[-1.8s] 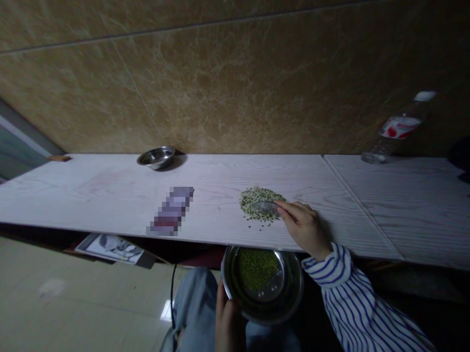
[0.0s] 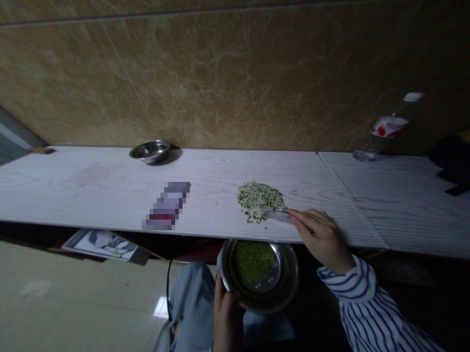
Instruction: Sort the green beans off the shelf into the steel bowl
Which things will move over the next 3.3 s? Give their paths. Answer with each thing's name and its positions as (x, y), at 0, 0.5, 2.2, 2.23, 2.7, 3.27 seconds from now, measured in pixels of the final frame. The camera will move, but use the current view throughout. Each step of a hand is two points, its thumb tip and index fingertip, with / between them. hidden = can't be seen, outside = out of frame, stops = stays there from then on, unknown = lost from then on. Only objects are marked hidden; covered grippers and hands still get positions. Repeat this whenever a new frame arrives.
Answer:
clear plastic scraper: (279, 215) (278, 218) (273, 220) (273, 220) (266, 220) (259, 224)
right hand: (294, 218)/(285, 212) (293, 221)/(282, 215) (288, 223)/(279, 216) (288, 222)/(279, 216) (281, 221)/(272, 215) (274, 221)/(263, 218)

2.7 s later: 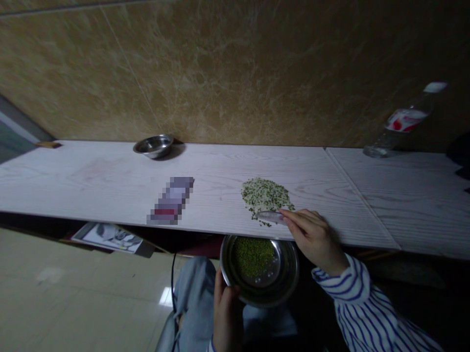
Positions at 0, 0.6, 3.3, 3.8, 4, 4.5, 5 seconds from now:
large steel bowl of green beans: (259, 269) (256, 268) (269, 274) stops
clear plastic scraper: (272, 217) (264, 221) (292, 177) (282, 183) (279, 184) (277, 189) (275, 191)
right hand: (286, 219)/(277, 212) (280, 219)/(268, 215) (296, 176)/(295, 172) (287, 182)/(283, 177) (282, 184)/(277, 179) (279, 187)/(274, 182) (278, 191)/(273, 185)

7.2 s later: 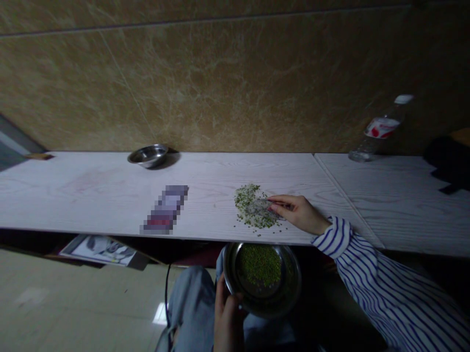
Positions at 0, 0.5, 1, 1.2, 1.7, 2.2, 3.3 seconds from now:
clear plastic scraper: (264, 206) (263, 210) (271, 222) (268, 223) (272, 229) (273, 232) (262, 231)
right hand: (270, 207)/(263, 201) (273, 208)/(265, 203) (286, 223)/(277, 217) (283, 224)/(274, 219) (288, 230)/(275, 225) (289, 234)/(276, 228) (277, 232)/(265, 227)

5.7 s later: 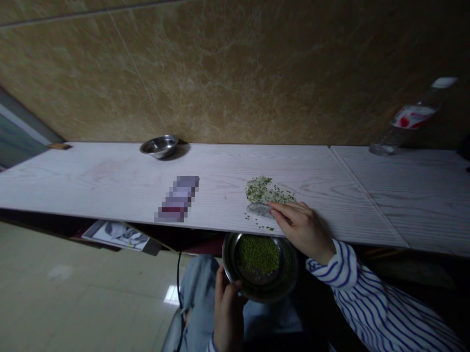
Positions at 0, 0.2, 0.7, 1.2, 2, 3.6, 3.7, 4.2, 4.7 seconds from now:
large steel bowl of green beans: (260, 266) (259, 266) (256, 265) (257, 264) (259, 265) hidden (283, 276) stops
clear plastic scraper: (261, 209) (257, 209) (258, 220) (259, 222) (257, 230) (311, 208) (305, 208) (297, 216) (302, 224)
right hand: (273, 211)/(263, 206) (269, 210)/(260, 205) (271, 216)/(260, 213) (271, 218)/(261, 215) (270, 224)/(261, 221) (325, 211)/(316, 205) (321, 209)/(311, 204) (311, 217)/(300, 212) (318, 224)/(306, 219)

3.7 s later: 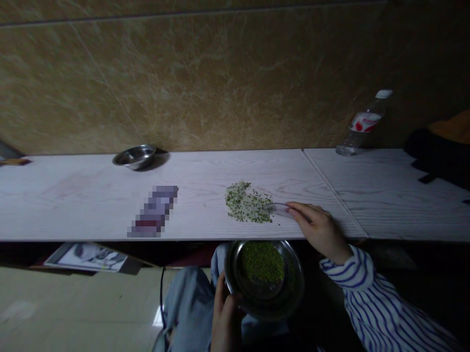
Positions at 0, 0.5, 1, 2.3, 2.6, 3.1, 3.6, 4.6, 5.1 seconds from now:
clear plastic scraper: (279, 209) (272, 218) (276, 225) (272, 224) (269, 220) (268, 221) (263, 216) (260, 222) (260, 232)
right hand: (293, 209)/(284, 205) (284, 217)/(274, 214) (290, 223)/(279, 220) (285, 224)/(276, 219) (282, 220)/(273, 216) (280, 221)/(271, 216) (278, 216)/(270, 210) (275, 219)/(266, 216) (277, 227)/(267, 224)

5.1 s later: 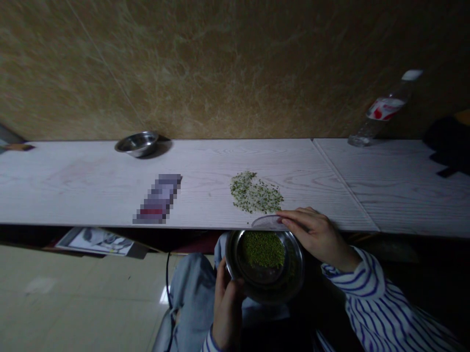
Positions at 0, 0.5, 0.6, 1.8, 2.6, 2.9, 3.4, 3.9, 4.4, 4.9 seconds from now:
large steel bowl of green beans: (264, 265) (260, 265) (259, 265) hidden (262, 266) (262, 265) (263, 266) (260, 265) (251, 263) (242, 264)
clear plastic scraper: (267, 223) (258, 216) (257, 219) (270, 193) (273, 204) (291, 213) (270, 218) (261, 217) (249, 211) (256, 212)
left hand: (239, 274)/(234, 253) (236, 274)/(228, 251) (235, 274)/(225, 251) unknown
right hand: (285, 218)/(274, 215) (273, 213)/(263, 210) (272, 215)/(261, 212) (285, 194)/(276, 189) (289, 207)/(280, 201) (302, 213)/(294, 207) (287, 219)/(278, 212) (277, 219)/(267, 212) (263, 212)/(254, 206) (270, 211)/(263, 205)

